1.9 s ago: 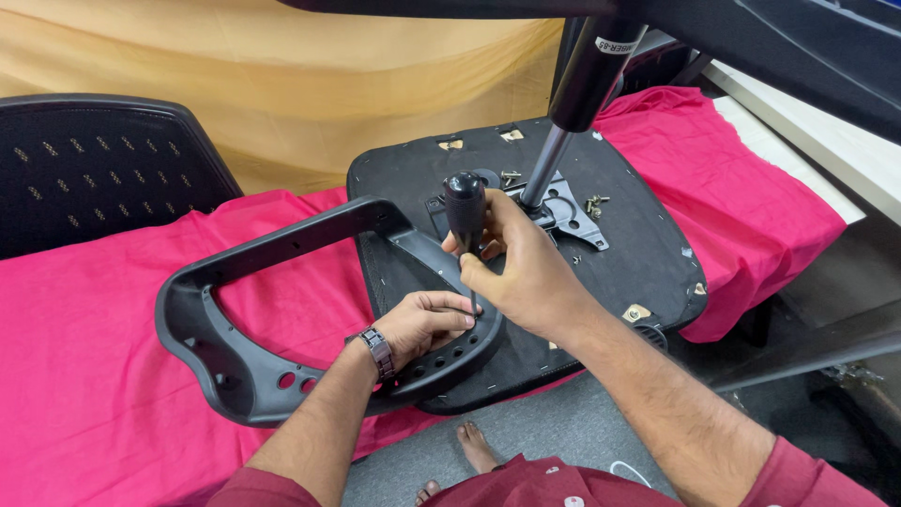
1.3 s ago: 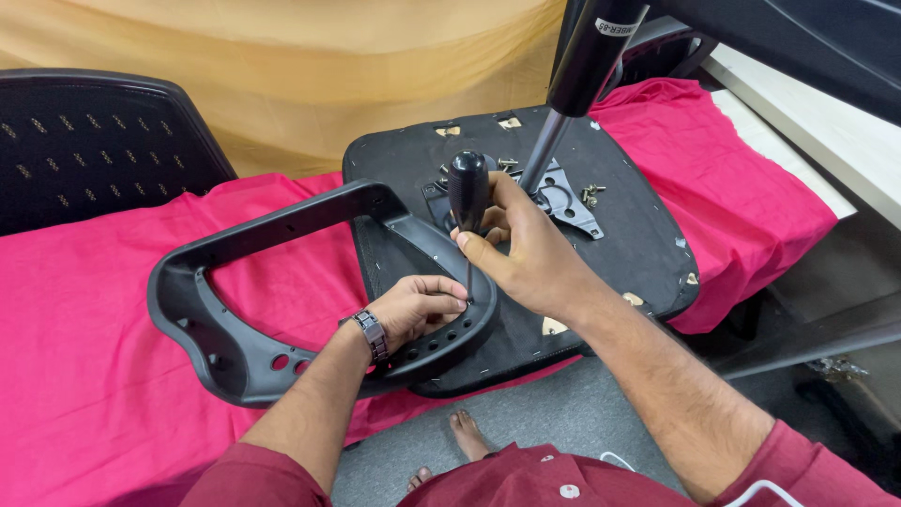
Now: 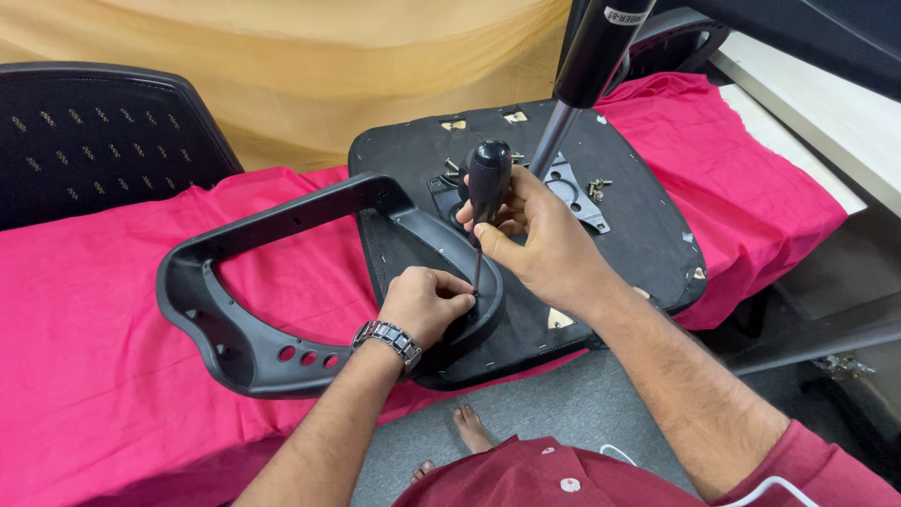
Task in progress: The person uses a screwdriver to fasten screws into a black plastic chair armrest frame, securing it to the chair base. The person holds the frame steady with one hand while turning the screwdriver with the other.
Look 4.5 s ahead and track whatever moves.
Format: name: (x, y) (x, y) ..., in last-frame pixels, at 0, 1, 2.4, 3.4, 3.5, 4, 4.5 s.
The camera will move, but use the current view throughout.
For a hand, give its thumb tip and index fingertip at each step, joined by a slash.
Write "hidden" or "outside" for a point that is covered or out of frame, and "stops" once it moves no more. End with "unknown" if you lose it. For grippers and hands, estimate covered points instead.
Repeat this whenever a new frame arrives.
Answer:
black-handled screwdriver: (486, 206) (557, 176) (637, 262) (627, 262) (632, 259) (583, 223) (538, 187)
small metal screw: (476, 294) (442, 254) (600, 216) hidden hidden hidden hidden
left hand: (469, 301)/(467, 290) (454, 265)/(449, 267) (592, 216)/(592, 211) (562, 215)/(561, 209) (547, 215)/(547, 209) (480, 244)/(421, 239) (456, 275)/(458, 275)
right hand: (477, 228)/(471, 187) (546, 172)/(551, 139) (609, 218)/(608, 227) (607, 225)/(612, 235) (613, 224)/(619, 233) (587, 169)/(574, 199) (544, 144)/(526, 188)

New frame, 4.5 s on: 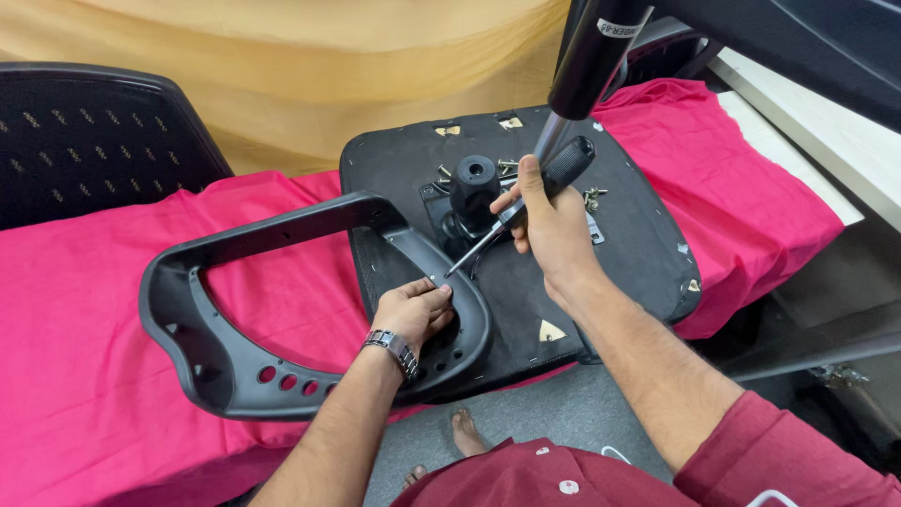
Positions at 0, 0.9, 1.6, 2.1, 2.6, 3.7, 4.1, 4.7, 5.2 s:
black-handled screwdriver: (524, 201) (538, 204) (442, 219) (428, 230) (421, 231) (389, 237) (387, 234) (389, 220) (390, 227)
left hand: (443, 285)/(446, 285) (414, 282)/(423, 297) (410, 285)/(423, 293) (414, 288)/(422, 293) (419, 289)/(418, 288) stops
right hand: (530, 158)/(512, 202) (531, 173)/(516, 209) (414, 241)/(433, 202) (404, 247)/(418, 213) (399, 250)/(406, 200) (369, 268)/(379, 245) (373, 252)/(371, 218) (383, 247)/(375, 220) (378, 251)/(384, 219)

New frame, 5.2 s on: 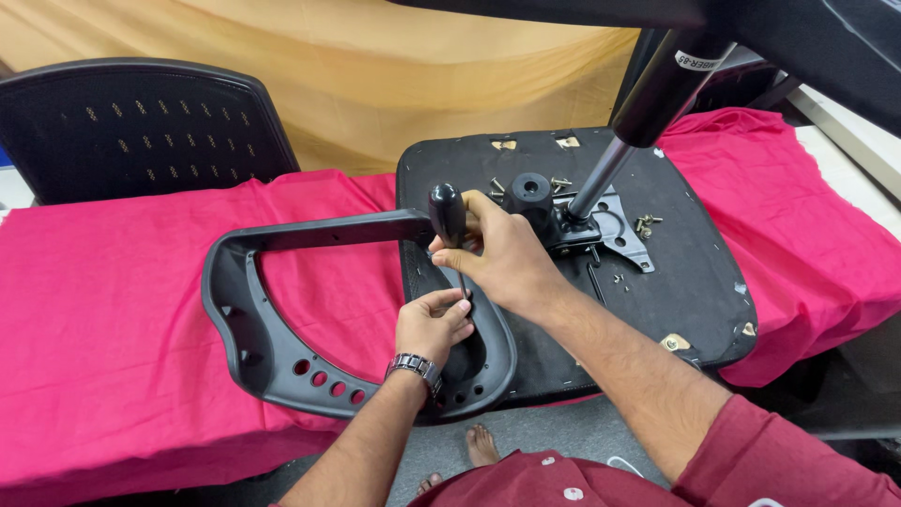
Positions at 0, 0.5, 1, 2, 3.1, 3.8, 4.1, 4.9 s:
black-handled screwdriver: (452, 235) (457, 227) (438, 245) (426, 247) (447, 244) (447, 239) (446, 235) (451, 247)
right hand: (438, 256)/(447, 227) (450, 250)/(457, 220) (434, 276)/(445, 240) (430, 274)/(427, 223) (437, 275)/(453, 236) (440, 269)/(452, 236) (434, 266)/(447, 235) (437, 275)/(455, 245)

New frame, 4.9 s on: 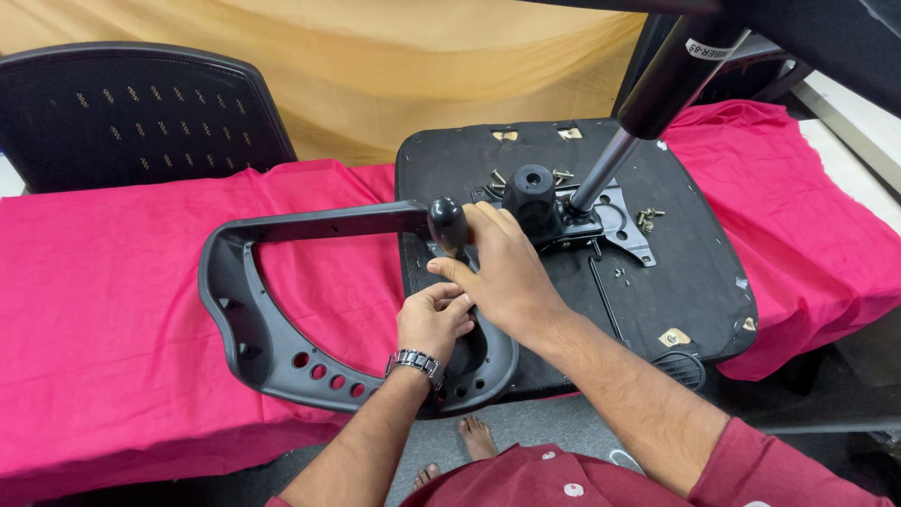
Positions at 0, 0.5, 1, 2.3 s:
black-handled screwdriver: (450, 239) (443, 239) (448, 234) (466, 230)
right hand: (436, 267)/(455, 237) (431, 270)/(454, 235) (434, 260)/(452, 227) (455, 260)/(472, 231)

